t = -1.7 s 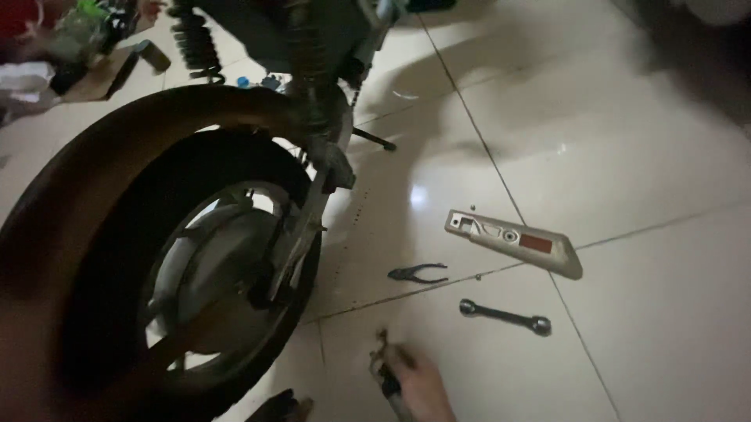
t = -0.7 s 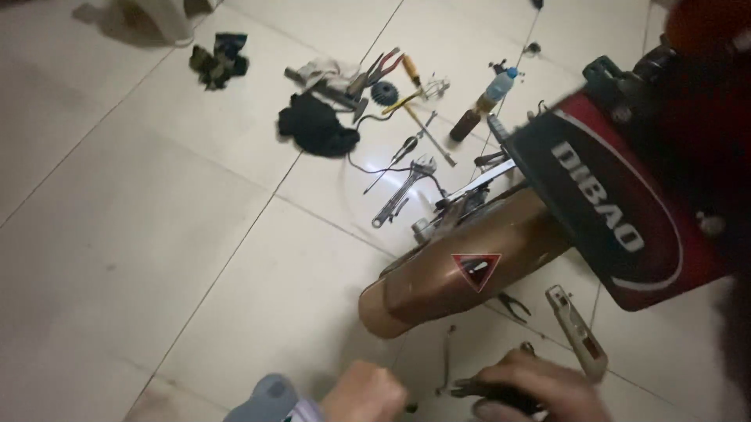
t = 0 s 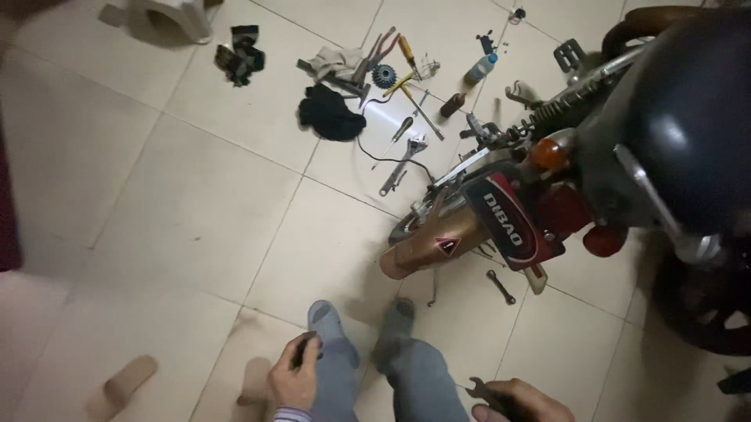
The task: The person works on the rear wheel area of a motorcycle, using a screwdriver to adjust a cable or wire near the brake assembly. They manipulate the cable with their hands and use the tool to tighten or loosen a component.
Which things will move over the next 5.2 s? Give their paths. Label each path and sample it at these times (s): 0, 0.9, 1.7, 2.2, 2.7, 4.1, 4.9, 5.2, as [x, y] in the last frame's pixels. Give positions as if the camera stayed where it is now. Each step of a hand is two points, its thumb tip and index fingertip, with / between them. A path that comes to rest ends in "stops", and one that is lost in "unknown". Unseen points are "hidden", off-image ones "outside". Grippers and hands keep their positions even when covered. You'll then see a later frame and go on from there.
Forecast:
small dark open-end wrench: [493, 399] [464, 272] [517, 54] [478, 53] [421, 138] [408, 185] stops
left hand: [313, 343]/[312, 337] [65, 203]/[94, 207] outside outside [423, 64]/[423, 65] [433, 183]/[438, 185] stops
right hand: [471, 409]/[477, 404] [445, 269]/[438, 269] [510, 33]/[497, 59] [471, 34]/[458, 54] [418, 124]/[408, 135] [412, 180]/[411, 188] [414, 173]/[414, 177] [412, 175]/[413, 179]

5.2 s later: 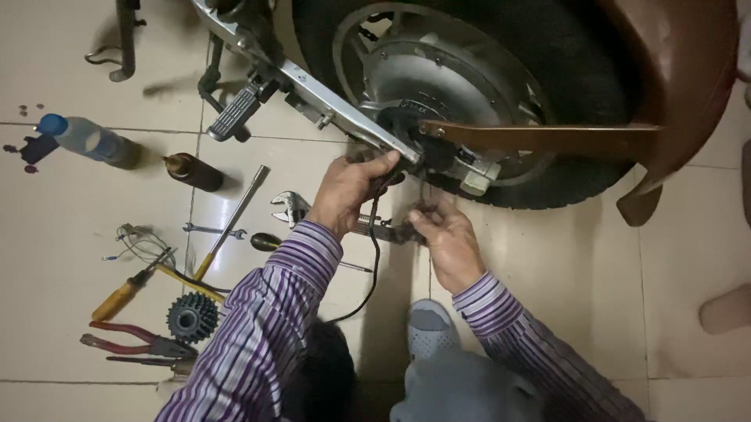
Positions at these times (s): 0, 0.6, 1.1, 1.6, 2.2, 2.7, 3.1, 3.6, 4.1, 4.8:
small dark open-end wrench: [420, 204] [432, 196] [430, 199] [430, 199] [431, 200] [436, 190] [422, 195] [421, 186] [417, 208] [420, 209]
left hand: [404, 152]/[392, 151] [390, 144]/[384, 153] [408, 153]/[400, 159] [403, 150]/[393, 152] [395, 157]/[390, 160] [395, 156]/[391, 160] [406, 150]/[398, 161] [407, 152]/[398, 161] [394, 157]/[390, 162] [390, 150]/[392, 158]
right hand: [406, 209]/[407, 201] [438, 176]/[436, 189] [433, 170]/[431, 181] [429, 168]/[429, 180] [435, 172]/[433, 181] [442, 196]/[430, 193] [422, 191]/[422, 183] [424, 182]/[412, 178] [417, 192]/[402, 197] [415, 191]/[405, 187]

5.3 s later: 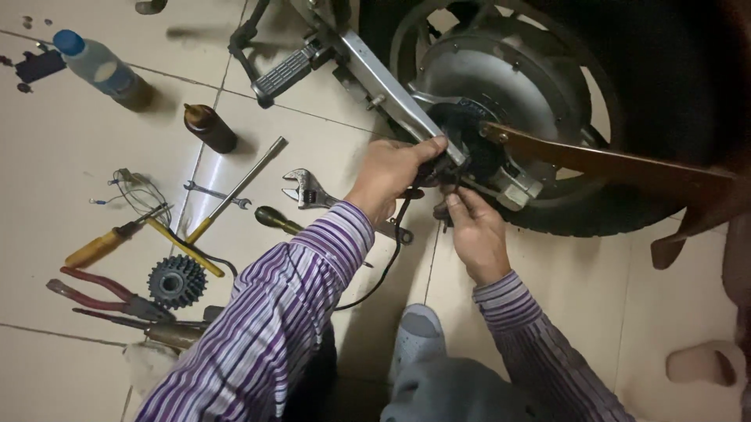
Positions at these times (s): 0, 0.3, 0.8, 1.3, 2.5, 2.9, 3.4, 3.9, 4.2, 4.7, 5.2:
small dark open-end wrench: [451, 202] [452, 189] [453, 191] [450, 194] [468, 193] [482, 199] [491, 199] [496, 204] [495, 206] [489, 213] [447, 281]
left hand: [446, 143]/[433, 160] [447, 138]/[435, 158] [451, 143]/[436, 159] [457, 139]/[440, 159] [452, 134]/[444, 155] [446, 132]/[442, 153] [455, 136]/[438, 149] [463, 143]/[436, 158] [440, 149]/[408, 156] [329, 144]/[303, 142] [265, 185]/[247, 184]
right hand: [453, 192]/[443, 191] [450, 186]/[444, 181] [456, 189]/[449, 186] [458, 191]/[450, 182] [473, 175]/[464, 192] [470, 172]/[468, 184] [471, 172]/[468, 188] [474, 176]/[472, 190] [474, 182]/[470, 194] [464, 199]/[465, 203] [421, 278]/[424, 269]

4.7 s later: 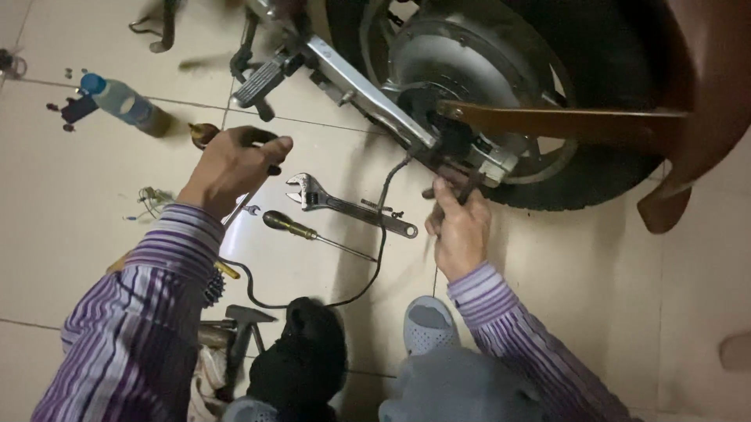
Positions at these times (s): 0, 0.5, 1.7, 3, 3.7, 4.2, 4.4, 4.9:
small dark open-end wrench: [465, 192] [425, 269] [423, 284] [477, 293] [471, 298] [464, 289] [468, 303] [451, 313]
left hand: [300, 141]/[282, 143] [258, 187]/[245, 189] [290, 190]/[284, 187] [412, 152]/[409, 143] [420, 138]/[412, 142] [422, 137]/[413, 137] [414, 143]/[408, 142] [423, 135]/[411, 145]
right hand: [438, 180]/[442, 185] [409, 263]/[414, 255] [419, 284]/[423, 279] [473, 297]/[478, 293] [464, 291]/[476, 285] [448, 278]/[461, 271] [453, 282]/[468, 278] [434, 202]/[449, 183]

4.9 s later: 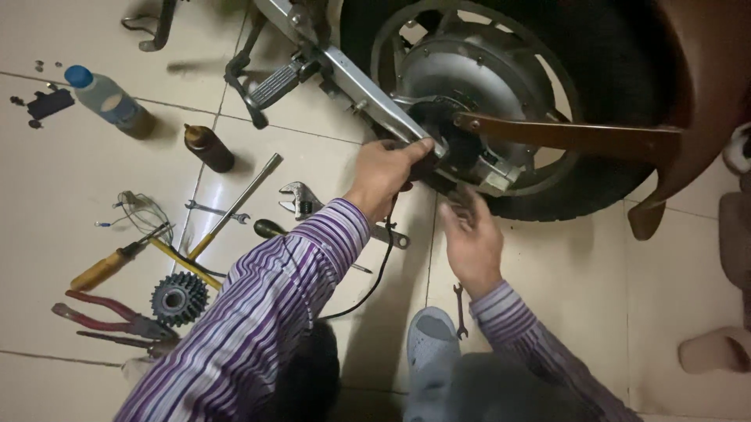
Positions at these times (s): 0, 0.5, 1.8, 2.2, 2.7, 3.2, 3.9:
left hand: [439, 141]/[421, 152] [449, 144]/[423, 159] [464, 148]/[438, 153] [452, 156]/[435, 158] [435, 155]/[426, 155] [426, 142]/[418, 150] [452, 139]/[435, 154]
right hand: [447, 205]/[458, 189] [460, 167]/[451, 173] [449, 153]/[443, 165] [452, 162]/[452, 166] [452, 166]/[452, 168] [462, 166]/[456, 171] [457, 170]/[457, 175]

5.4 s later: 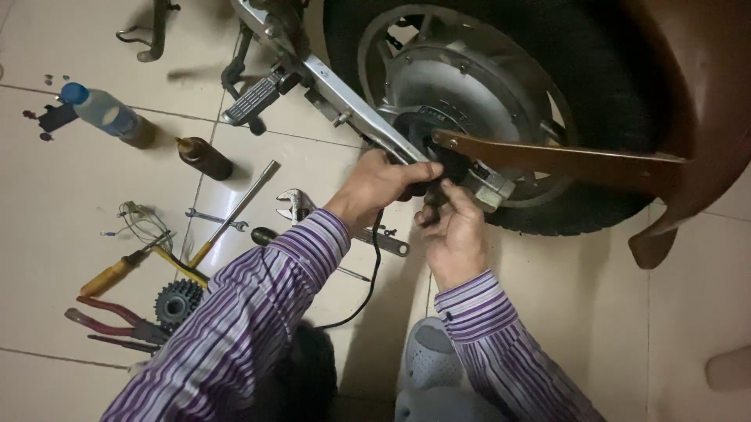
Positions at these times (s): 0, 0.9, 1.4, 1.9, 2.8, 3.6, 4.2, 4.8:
small dark open-end wrench: hidden [463, 318] [458, 298] [436, 217] [432, 199] [424, 206] [429, 197] [427, 216]
left hand: [446, 167]/[425, 175] [450, 169]/[423, 170] [449, 166]/[425, 164] [453, 166]/[430, 168] [457, 166]/[432, 169] [458, 160]/[432, 163] [453, 158]/[427, 158] [452, 158]/[428, 157]
right hand: [441, 179]/[445, 190] [457, 317]/[470, 312] [454, 303]/[456, 296] [432, 213]/[432, 203] [429, 198]/[434, 186] [424, 198]/[430, 186] [429, 198]/[433, 185] [420, 196]/[422, 188]

